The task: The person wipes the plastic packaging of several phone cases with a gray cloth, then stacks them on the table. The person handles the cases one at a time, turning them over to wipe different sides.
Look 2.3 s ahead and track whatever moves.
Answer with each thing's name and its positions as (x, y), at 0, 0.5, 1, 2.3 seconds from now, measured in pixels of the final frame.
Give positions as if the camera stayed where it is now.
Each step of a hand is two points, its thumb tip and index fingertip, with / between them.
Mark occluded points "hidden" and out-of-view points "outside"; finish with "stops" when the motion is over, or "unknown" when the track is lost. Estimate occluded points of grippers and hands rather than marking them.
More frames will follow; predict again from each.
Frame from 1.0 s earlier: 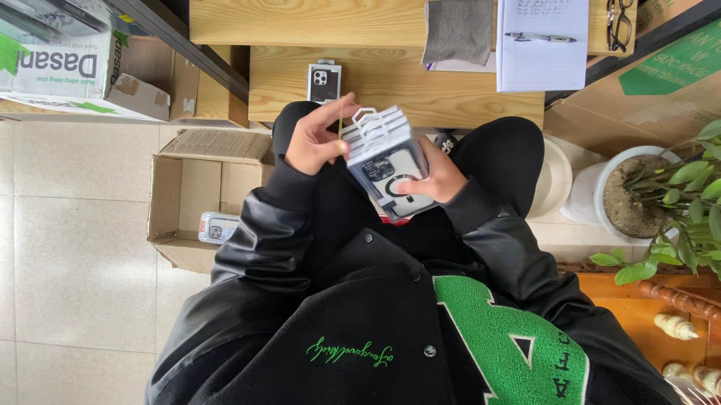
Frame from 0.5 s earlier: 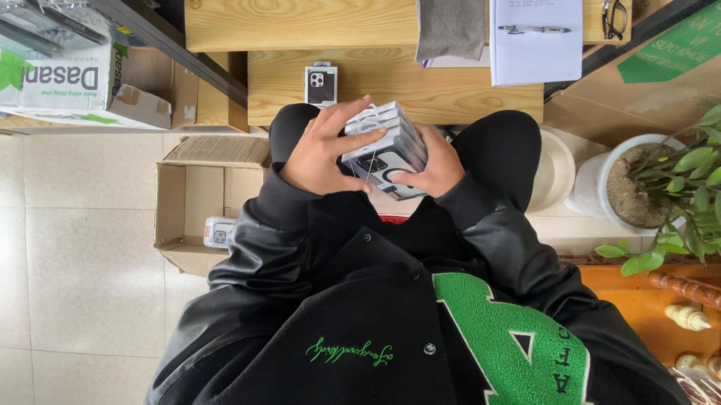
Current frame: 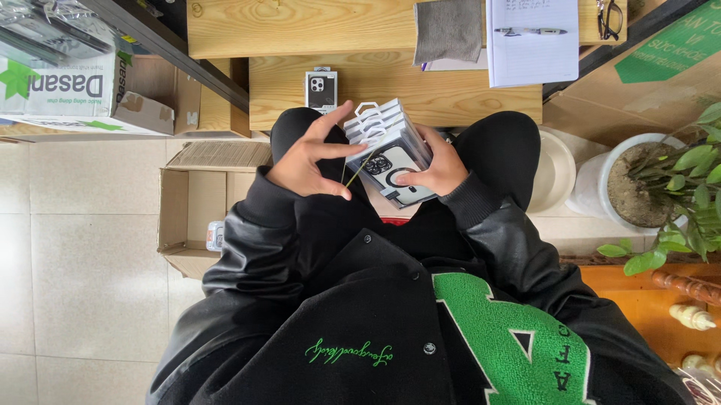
stack of packaged phone cases: (390, 154) (384, 152) (386, 133) (350, 138)
yellow rubber band: (356, 171) (373, 165) hidden (361, 178)
left hand: (353, 206)/(365, 153) (379, 197)/(361, 125) (424, 198)/(415, 147) (343, 197)/(299, 123)
right hand: (394, 185)/(405, 130) (390, 184)/(407, 126) (384, 180)/(412, 119) (361, 196)/(379, 132)

